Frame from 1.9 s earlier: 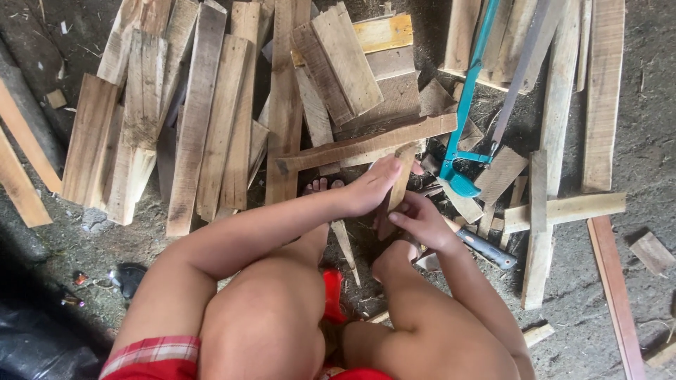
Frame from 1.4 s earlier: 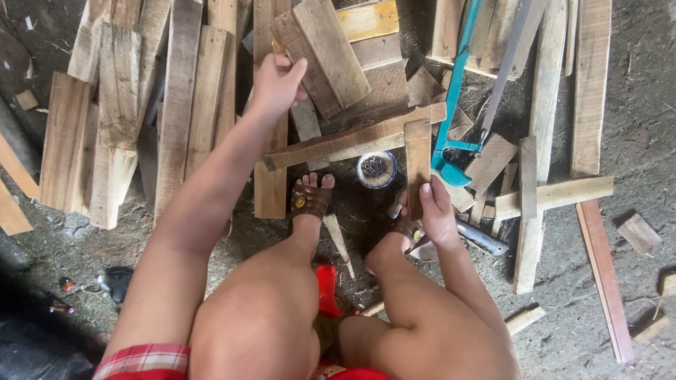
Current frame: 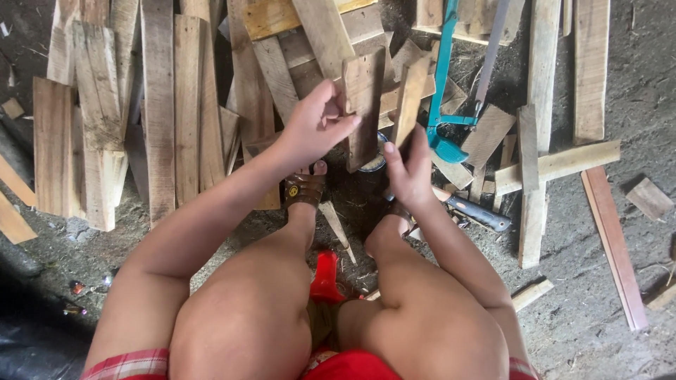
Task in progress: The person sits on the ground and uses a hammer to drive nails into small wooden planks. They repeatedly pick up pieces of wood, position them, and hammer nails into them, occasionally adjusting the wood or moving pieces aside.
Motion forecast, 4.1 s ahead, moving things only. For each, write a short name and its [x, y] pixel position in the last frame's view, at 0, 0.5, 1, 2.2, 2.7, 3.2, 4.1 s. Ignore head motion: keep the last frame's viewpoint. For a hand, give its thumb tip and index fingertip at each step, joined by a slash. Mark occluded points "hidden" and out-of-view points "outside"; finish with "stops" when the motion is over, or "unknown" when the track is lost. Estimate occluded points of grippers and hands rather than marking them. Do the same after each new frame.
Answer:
narrow tan wooden slat: [409, 108] [383, 113] [382, 113] [360, 122] [367, 124] [366, 145] [384, 178]
brown saw-marked wooden plank: [363, 109] [360, 123] [361, 123] [338, 114] [352, 140] [348, 156] [344, 124]
left hand: [355, 114]/[351, 100] [375, 133]/[366, 101] [378, 122]/[373, 98] [349, 98]/[354, 81] [365, 131]/[358, 113] [345, 171]/[356, 134] [337, 166]/[343, 116]
right hand: [388, 142]/[404, 116] [361, 156]/[392, 118] [365, 160]/[400, 116] [381, 183]/[375, 156] [363, 173]/[382, 133] [377, 192]/[377, 151] [410, 209]/[399, 170]

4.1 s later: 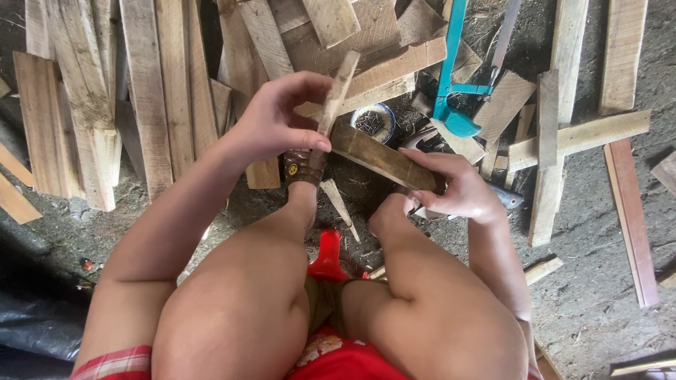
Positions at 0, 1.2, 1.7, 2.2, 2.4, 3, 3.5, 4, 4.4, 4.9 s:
narrow tan wooden slat: [384, 159] [363, 150] [362, 152] [357, 153] [354, 153] [346, 152] [353, 163] [345, 163] stops
brown saw-marked wooden plank: [336, 100] [328, 96] [327, 96] [317, 95] [318, 96] [314, 104] [310, 109] [308, 109] [300, 109] [308, 105]
left hand: [329, 149]/[336, 91] [318, 98]/[325, 88] [324, 109]/[331, 89] [326, 123]/[318, 100] [325, 122]/[319, 99] [331, 154]/[311, 97] [321, 139]/[309, 114] [287, 129]/[309, 114] [274, 124]/[304, 114] [285, 125]/[309, 108]
right hand: [412, 194]/[402, 151] [400, 185]/[386, 153] [388, 180]/[374, 151] [379, 180]/[364, 149] [372, 177]/[362, 148] [369, 177]/[360, 149] [404, 151]/[362, 141] [369, 166]/[359, 154] [364, 199]/[360, 155] [363, 193]/[361, 155]

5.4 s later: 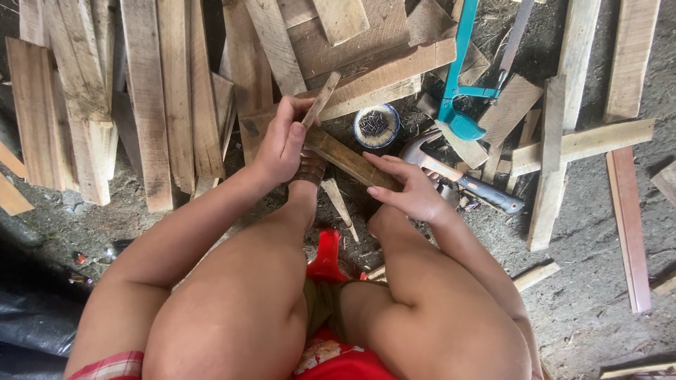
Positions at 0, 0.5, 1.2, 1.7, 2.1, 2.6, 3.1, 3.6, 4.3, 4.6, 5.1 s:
narrow tan wooden slat: [352, 160] [350, 159] [355, 162] [352, 175] [354, 178] [354, 180] [355, 177] [441, 205] [571, 161] [562, 175] [562, 175]
brown saw-marked wooden plank: [319, 103] [315, 102] [314, 113] [328, 130] [329, 132] [337, 145] [335, 138] [320, 126] [316, 133] [328, 133] [330, 135]
left hand: [297, 123]/[314, 102] [295, 125]/[312, 105] [323, 138]/[308, 104] [338, 162]/[322, 121] [341, 160]/[328, 116] [340, 163]/[334, 127] [345, 168]/[334, 123] [327, 144]/[324, 133] [327, 141]/[325, 129] [340, 141]/[332, 130] [306, 109]/[351, 146]
right hand: [369, 193]/[366, 154] [368, 191]/[366, 154] [367, 187]/[364, 151] [367, 198]/[363, 163] [365, 201]/[362, 158] [364, 196]/[361, 156] [363, 194]/[361, 155] [457, 219]/[450, 193] [545, 163]/[573, 153] [483, 158]/[505, 142] [503, 136]/[524, 130]

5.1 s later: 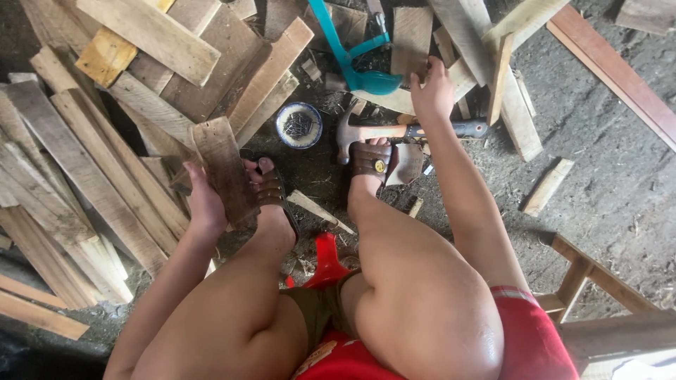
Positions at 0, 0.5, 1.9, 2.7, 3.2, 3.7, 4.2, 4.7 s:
brown saw-marked wooden plank: [224, 169] [220, 165] [238, 154] [244, 161] [237, 159] [219, 144] [211, 148] [213, 154]
short wide weathered plank: [411, 44] [412, 39] [290, 172] [286, 165] [272, 174] stops
left hand: [185, 160]/[253, 167] [188, 153]/[247, 163] [222, 152]/[237, 129] [227, 146]/[248, 136] [212, 153]/[256, 147] [264, 206]/[218, 125] [251, 205]/[204, 129] [256, 218]/[201, 128]
right hand: [415, 75]/[432, 58] [409, 62]/[423, 66] [294, 164]/[294, 149] [295, 171]/[290, 155] [285, 185]/[266, 176] [288, 202]/[269, 199] [293, 210]/[276, 210] [297, 214]/[282, 216]

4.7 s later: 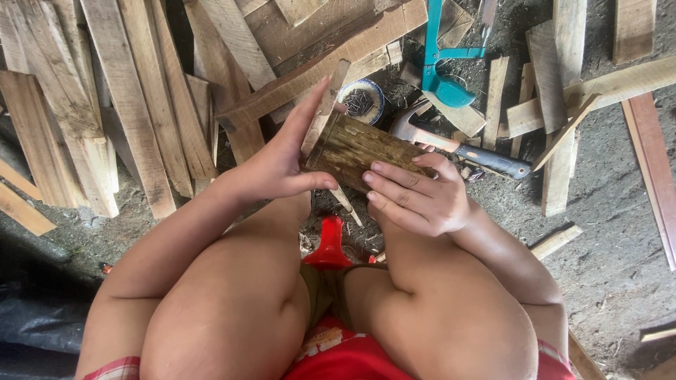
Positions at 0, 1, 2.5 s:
brown saw-marked wooden plank: [324, 110] [311, 115] [253, 68]
short wide weathered plank: [370, 155] [376, 138] [466, 131]
left hand: [340, 191]/[324, 78] [328, 124]/[314, 86] [249, 71]/[248, 82]
right hand: [385, 203]/[366, 199] [394, 159]/[419, 103] [455, 153]/[489, 139]

